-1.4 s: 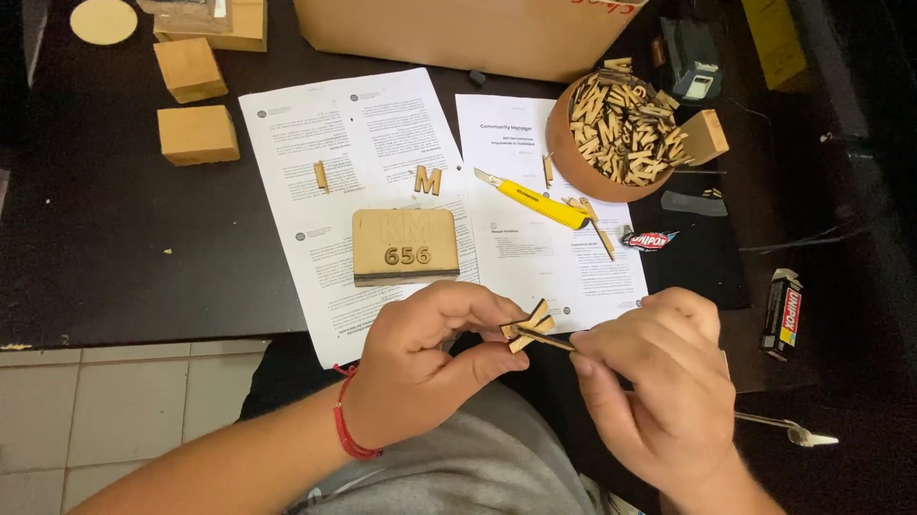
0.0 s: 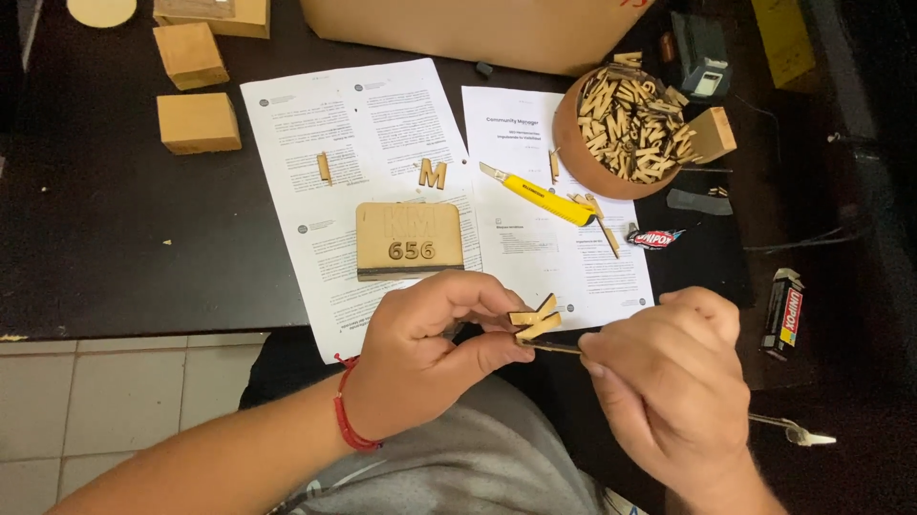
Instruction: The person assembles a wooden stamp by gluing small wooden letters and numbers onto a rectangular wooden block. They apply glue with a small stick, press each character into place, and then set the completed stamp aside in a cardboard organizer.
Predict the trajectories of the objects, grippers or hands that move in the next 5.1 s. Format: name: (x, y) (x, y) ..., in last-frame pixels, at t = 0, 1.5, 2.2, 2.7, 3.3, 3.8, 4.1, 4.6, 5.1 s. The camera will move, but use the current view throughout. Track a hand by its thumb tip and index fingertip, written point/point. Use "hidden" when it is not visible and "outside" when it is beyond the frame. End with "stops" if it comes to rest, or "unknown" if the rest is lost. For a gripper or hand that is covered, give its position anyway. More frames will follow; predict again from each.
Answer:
wooden letter K: (534, 319) hidden (401, 234) (399, 235) (397, 216) stops
thin wooden glue stick: (556, 348) (537, 250) (530, 250) (531, 250) (474, 251) (411, 252) (419, 254) (410, 262) (409, 262)
left hand: (527, 348)/(515, 314) (368, 224)/(386, 239) (362, 211)/(379, 228) (353, 215)/(363, 231) (388, 280)/(392, 194) (389, 288)/(390, 211) (388, 293)/(383, 210) stops
right hand: (593, 355)/(590, 352) (554, 262)/(554, 259) (550, 263)/(549, 260) (549, 262)/(549, 258) (510, 282)/(502, 284) (426, 244)/(425, 255) (430, 244)/(434, 257) (422, 251)/(432, 260) (423, 250)/(429, 257)

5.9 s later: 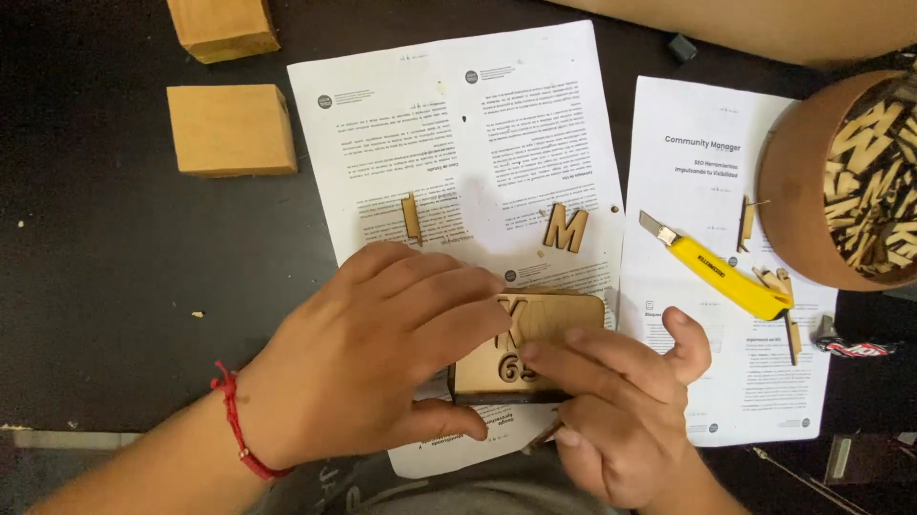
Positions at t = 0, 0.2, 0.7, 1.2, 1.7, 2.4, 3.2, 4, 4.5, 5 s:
thin wooden glue stick: (545, 435) (535, 433) hidden hidden hidden hidden hidden hidden hidden (716, 390)
left hand: (489, 439)/(498, 319) (484, 442)/(498, 313) (487, 389)/(482, 320) (505, 349)/(512, 313) (501, 335)/(510, 311) (500, 335)/(507, 311) (491, 319)/(498, 311) (497, 328)/(501, 309) (506, 330)/(505, 312) (499, 413)/(510, 298)
right hand: (569, 430)/(577, 425) (560, 418)/(571, 426) (582, 370)/(536, 409) (594, 328)/(549, 316) (544, 313)/(579, 289) (557, 310)/(553, 281) (584, 332)/(534, 366) (569, 329)/(566, 301) (544, 312)/(541, 289) (731, 376)/(718, 376)

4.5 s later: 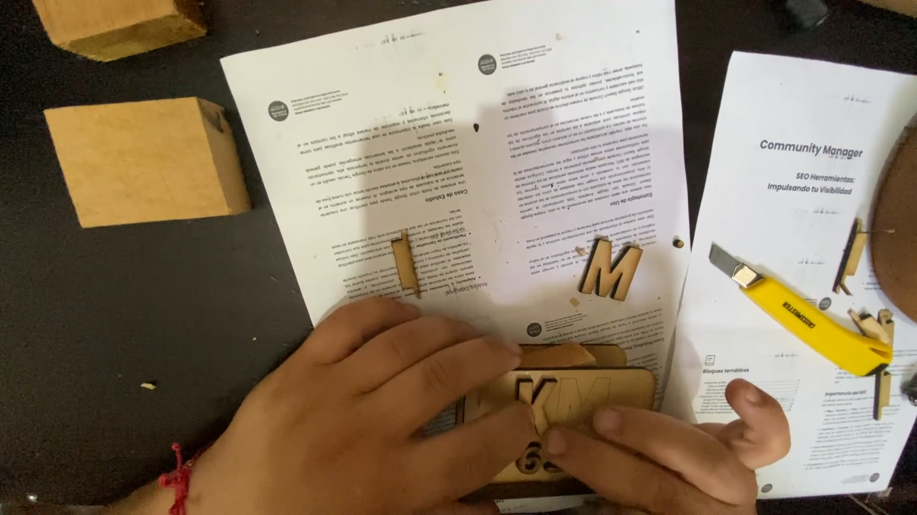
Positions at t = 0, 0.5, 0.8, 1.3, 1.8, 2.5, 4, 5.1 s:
wooden letter K: (534, 403) (528, 406) (526, 365) (572, 440) (555, 405) stops
wooden letter M: (609, 270) (609, 270) (609, 270) (609, 270) (714, 406) outside outside outside
thin wooden glue stick: hidden outside (914, 506) (853, 468) (817, 444) stops
small glue tube: outside outside outside outside (916, 377) outside outside outside
left hand: (529, 476)/(527, 422) outside/(535, 401) outside/(539, 378) outside (711, 345)/(657, 265) outside outside outside
right hand: (577, 387)/(578, 379) outside/(816, 503) outside outside outside outside outside outside

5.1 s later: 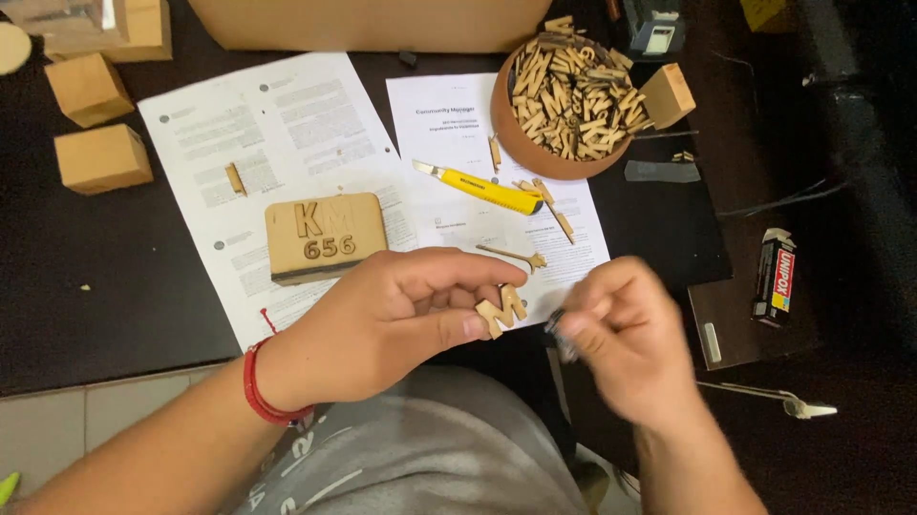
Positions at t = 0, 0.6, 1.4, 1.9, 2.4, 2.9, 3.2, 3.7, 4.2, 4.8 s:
wooden letter M: (500, 310) (426, 288) (409, 340) (420, 349) (421, 336) (418, 330) (420, 334) (427, 341) (429, 341) (430, 319)
thin wooden glue stick: (512, 255) (512, 255) (490, 336) (470, 326) (473, 323) (490, 331) (469, 320) (468, 328) (478, 339) (467, 337)
small glue tube: (560, 332) (612, 222) (620, 247) stops
left hand: (485, 323)/(520, 281) (409, 301)/(440, 254) (384, 359)/(421, 308) (405, 376)/(426, 315) (408, 364)/(421, 307) (403, 355)/(412, 302) (410, 356)/(420, 307) (413, 364)/(429, 309) (413, 364)/(426, 312) (422, 355)/(404, 301)
right hand: (562, 319)/(587, 313) (628, 251)/(616, 225) (513, 334)/(507, 324) (496, 338)/(497, 335) (496, 348)/(500, 360) (515, 348)/(524, 366) (494, 345)/(499, 357) (492, 341)/(491, 344) (504, 346)/(496, 342) (495, 350)/(496, 343)

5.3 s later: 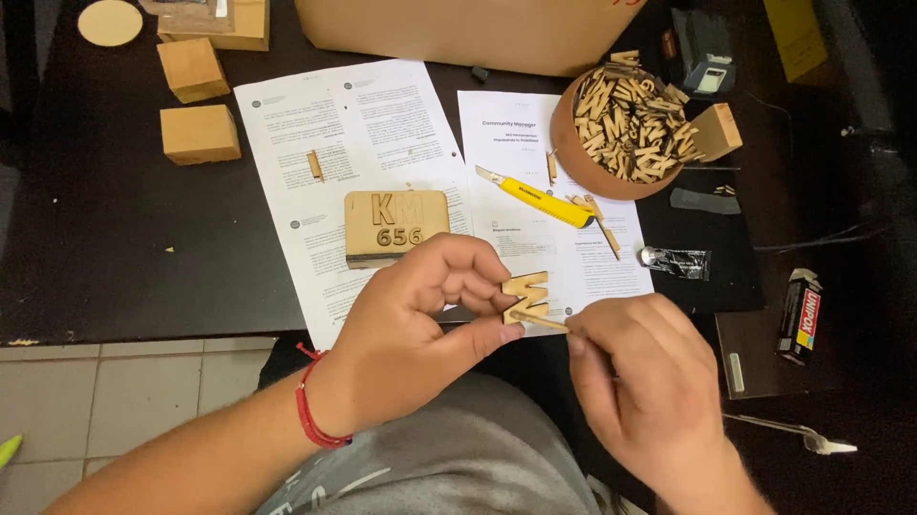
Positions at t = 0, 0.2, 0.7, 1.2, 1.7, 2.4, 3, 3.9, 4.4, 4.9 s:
wooden letter M: (524, 298) (526, 298) (524, 299) (526, 304) (525, 299) (530, 303) (531, 315) (530, 347) (528, 342) (531, 355)
thin wooden glue stick: (545, 322) (554, 327) (571, 320) (574, 334) (582, 308) (566, 318) (566, 321) (576, 330) (580, 355) (566, 328)
left hand: (515, 333)/(502, 280) (514, 332)/(501, 284) (514, 333)/(498, 285) (518, 338)/(498, 295) (515, 333)/(490, 290) (517, 334)/(501, 294) (519, 348)/(505, 306) (506, 364)/(534, 312) (505, 360)/(532, 309) (508, 368)/(535, 319)
right hand: (582, 335)/(576, 329) (591, 342)/(582, 335) (605, 332)/(602, 326) (606, 347)/(606, 338) (612, 326)/(612, 314) (603, 332)/(601, 325) (602, 334)/(599, 328) (622, 327)/(610, 310) (631, 356)/(618, 337) (611, 324)/(601, 310)

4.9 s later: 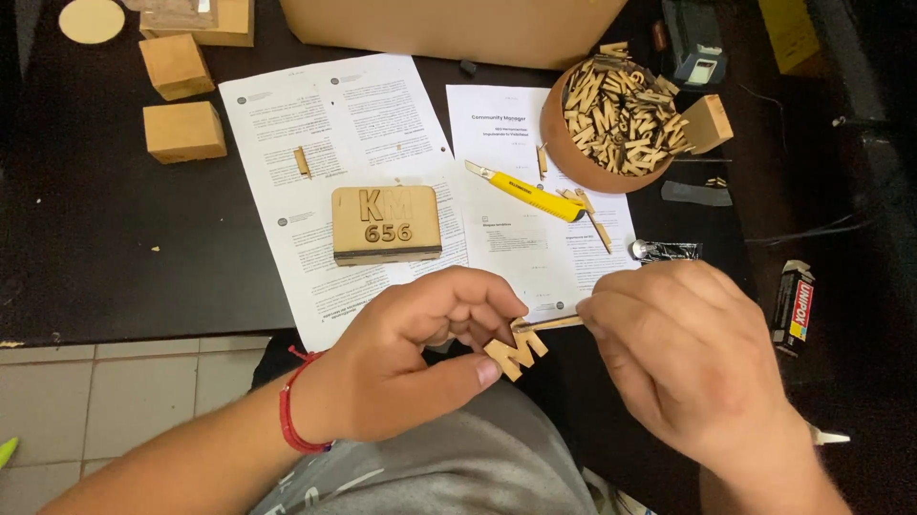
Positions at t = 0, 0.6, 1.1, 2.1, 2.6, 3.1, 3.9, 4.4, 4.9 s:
wooden letter M: (516, 351) (514, 355) (513, 376) (511, 394) (509, 389) (341, 254) hidden hidden hidden
thin wooden glue stick: (552, 323) (556, 325) (576, 364) (561, 382) (567, 361) (572, 322) (539, 232) stops
left hand: (493, 364)/(520, 315) (493, 368)/(522, 323) (492, 386)/(527, 344) (491, 401)/(536, 369) (484, 400)/(529, 358) (336, 280)/(321, 218) (398, 196)/(370, 185) (401, 200)/(373, 193) (387, 197)/(361, 195)
right hand: (597, 319)/(587, 305) (601, 326)/(595, 310) (625, 358)/(609, 350) (607, 376)/(589, 357) (616, 360)/(605, 349) (590, 325)/(586, 320) (557, 243)/(551, 240) stops

